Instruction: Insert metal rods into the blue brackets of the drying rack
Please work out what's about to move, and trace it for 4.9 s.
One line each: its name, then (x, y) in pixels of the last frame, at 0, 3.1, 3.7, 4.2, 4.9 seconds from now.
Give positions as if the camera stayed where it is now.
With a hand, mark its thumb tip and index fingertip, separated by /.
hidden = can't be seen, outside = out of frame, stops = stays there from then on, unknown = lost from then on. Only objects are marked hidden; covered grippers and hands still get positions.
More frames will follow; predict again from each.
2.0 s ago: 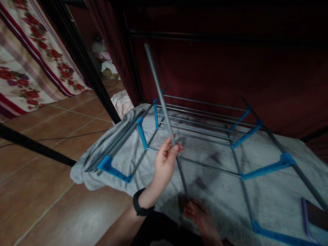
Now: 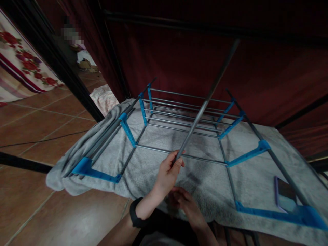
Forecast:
grey metal rod: (191, 133) (189, 177) (187, 175) (186, 172) (178, 167)
left hand: (183, 158)/(185, 153) (162, 173)/(165, 172) (145, 168)/(148, 165) (140, 163)/(138, 157) (136, 157)/(132, 155)
right hand: (175, 192)/(172, 192) (219, 189)/(218, 186) (229, 184)/(229, 186) (223, 182)/(238, 182) (228, 180)/(236, 182)

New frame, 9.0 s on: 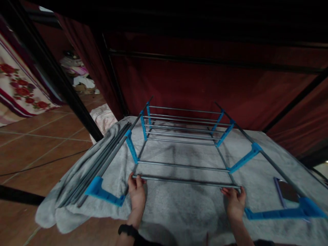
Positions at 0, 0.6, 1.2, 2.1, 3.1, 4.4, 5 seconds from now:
grey metal rod: (186, 181) (188, 181) (187, 182) (187, 182) (185, 179) (188, 173) (195, 176)
right hand: (231, 188)/(241, 186) (232, 189)/(241, 187) (232, 189)/(242, 187) (233, 187)/(243, 186) (233, 188)/(240, 185) (235, 179)/(243, 180) (240, 179)/(246, 184)

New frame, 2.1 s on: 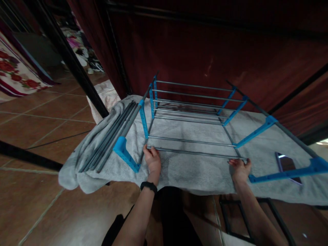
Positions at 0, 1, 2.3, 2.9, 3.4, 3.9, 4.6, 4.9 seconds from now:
grey metal rod: (196, 153) (193, 151) (197, 145) (204, 148) (204, 148) (203, 149) (201, 149) (195, 149)
left hand: (152, 148)/(148, 144) (152, 148)/(147, 144) (151, 141)/(148, 138) (180, 142)/(178, 143) (189, 146)/(186, 145) (193, 148)/(192, 147) (204, 154)/(208, 150) (196, 152)/(201, 148)
right hand: (238, 158)/(246, 157) (237, 158)/(244, 156) (241, 150)/(248, 151) (245, 151)/(251, 154) (225, 149)/(226, 150) (218, 149)/(220, 151) (217, 148)/(218, 151) (217, 147)/(217, 149)

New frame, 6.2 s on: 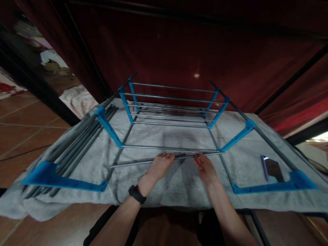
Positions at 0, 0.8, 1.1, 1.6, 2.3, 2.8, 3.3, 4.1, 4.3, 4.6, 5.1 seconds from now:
grey metal rod: (171, 159) (184, 159) (186, 159) (184, 158) (180, 158) (164, 153) (164, 157) (175, 159) (174, 158) (171, 157) (173, 159)
left hand: (172, 161)/(173, 161) (177, 165)/(182, 157) (177, 164)/(182, 160) (178, 163)/(182, 157) (178, 162)/(176, 161) (168, 156)/(166, 155) (169, 160)/(169, 159) (167, 161)/(166, 161) (170, 160)/(166, 161) (172, 160)/(170, 161) (174, 161)/(173, 162)
right hand: (199, 153)/(201, 155) (215, 159)/(215, 154) (214, 158)/(215, 154) (211, 157)/(214, 154) (210, 155)/(214, 153) (216, 154)/(218, 152) (221, 154)/(222, 152) (234, 156)/(235, 157) (234, 156)/(233, 156) (228, 154)/(227, 154) (216, 155)/(218, 152)

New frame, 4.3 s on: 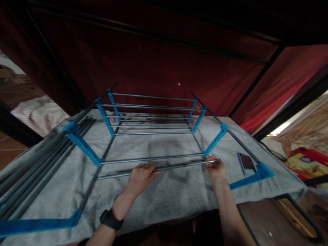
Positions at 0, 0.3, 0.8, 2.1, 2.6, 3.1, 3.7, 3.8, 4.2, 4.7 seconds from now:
grey metal rod: (161, 168) (159, 168) (161, 169) (173, 161) (174, 159) (170, 158) (164, 158) stops
left hand: (157, 172)/(154, 173) (160, 171)/(158, 172) (162, 172)/(161, 173) (151, 168)/(150, 167) (138, 162)/(139, 162) (124, 164)/(126, 162) (115, 166)/(119, 163) (113, 167)/(119, 163) (117, 165)/(120, 162) (118, 157)/(117, 153)
right hand: (217, 158)/(216, 158) (212, 157)/(211, 156) (201, 159)/(203, 156) (198, 159)/(198, 156) (201, 158)/(201, 156) (199, 156)/(199, 154) (195, 155)/(199, 155) (195, 155)/(199, 155) (197, 154)/(198, 154) (200, 154)/(200, 154)

